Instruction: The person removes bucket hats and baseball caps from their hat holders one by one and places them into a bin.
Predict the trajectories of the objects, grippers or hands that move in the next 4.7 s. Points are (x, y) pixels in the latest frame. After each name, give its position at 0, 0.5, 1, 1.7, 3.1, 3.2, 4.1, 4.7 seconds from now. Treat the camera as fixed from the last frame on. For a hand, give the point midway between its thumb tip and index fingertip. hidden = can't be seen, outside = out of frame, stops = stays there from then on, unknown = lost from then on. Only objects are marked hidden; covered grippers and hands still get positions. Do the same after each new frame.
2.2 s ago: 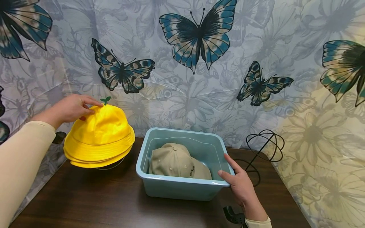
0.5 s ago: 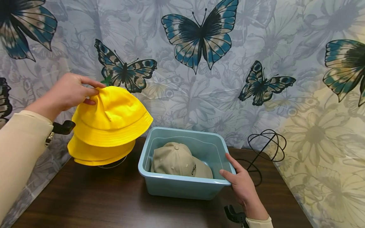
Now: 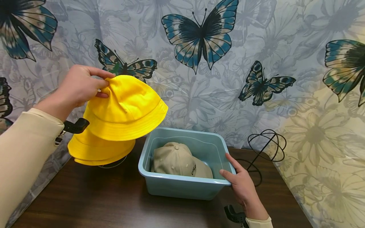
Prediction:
yellow bucket hat with sprout: (125, 108) (130, 101) (147, 99) (172, 100) (185, 146) (185, 145) (187, 152) (186, 155)
left hand: (113, 78) (117, 71) (131, 69) (152, 70) (182, 121) (182, 120) (185, 132) (183, 139)

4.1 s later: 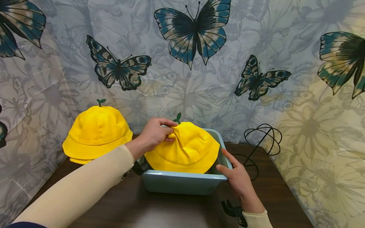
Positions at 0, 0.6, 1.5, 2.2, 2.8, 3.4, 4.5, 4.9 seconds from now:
yellow bucket hat with sprout: (184, 149) (182, 152) (179, 155) stops
left hand: (180, 129) (178, 136) (171, 136) (155, 135) (115, 119) (94, 110) (98, 112) (98, 113)

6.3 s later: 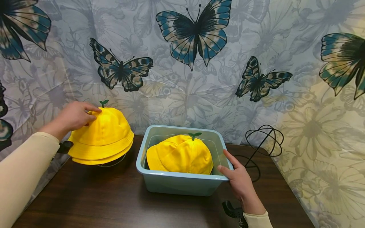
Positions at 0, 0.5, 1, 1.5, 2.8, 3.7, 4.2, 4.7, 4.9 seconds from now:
yellow bucket hat with sprout: (102, 134) (101, 134) (101, 133) (101, 133) (101, 122) (108, 114) (119, 108) (129, 105) (135, 103)
left hand: (100, 115) (99, 112) (102, 109) (105, 112) (96, 96) (102, 84) (112, 76) (125, 72) (128, 71)

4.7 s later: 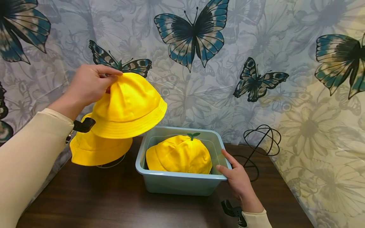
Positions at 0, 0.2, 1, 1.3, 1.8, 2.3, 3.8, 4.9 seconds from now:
yellow bucket hat with sprout: (129, 106) (134, 104) (171, 121) (181, 131) (185, 141) (181, 144) (182, 153) (181, 153)
left hand: (124, 74) (127, 72) (164, 86) (177, 97) (188, 112) (185, 116) (184, 136) (179, 137)

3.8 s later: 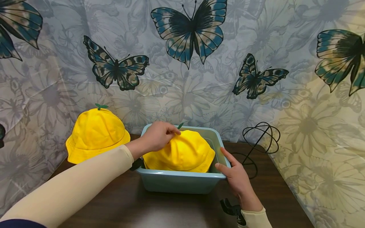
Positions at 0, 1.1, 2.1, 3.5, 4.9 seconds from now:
left hand: (182, 135) (178, 136) (120, 121) (102, 117) (101, 115)

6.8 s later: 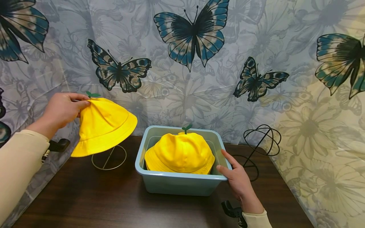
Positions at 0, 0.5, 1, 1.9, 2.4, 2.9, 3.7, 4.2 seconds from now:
yellow bucket hat with sprout: (104, 127) (104, 122) (97, 116) (92, 110) (96, 107) (83, 103) (55, 99) (62, 101)
left hand: (93, 102) (90, 96) (82, 89) (73, 80) (77, 77) (61, 74) (32, 65) (35, 58)

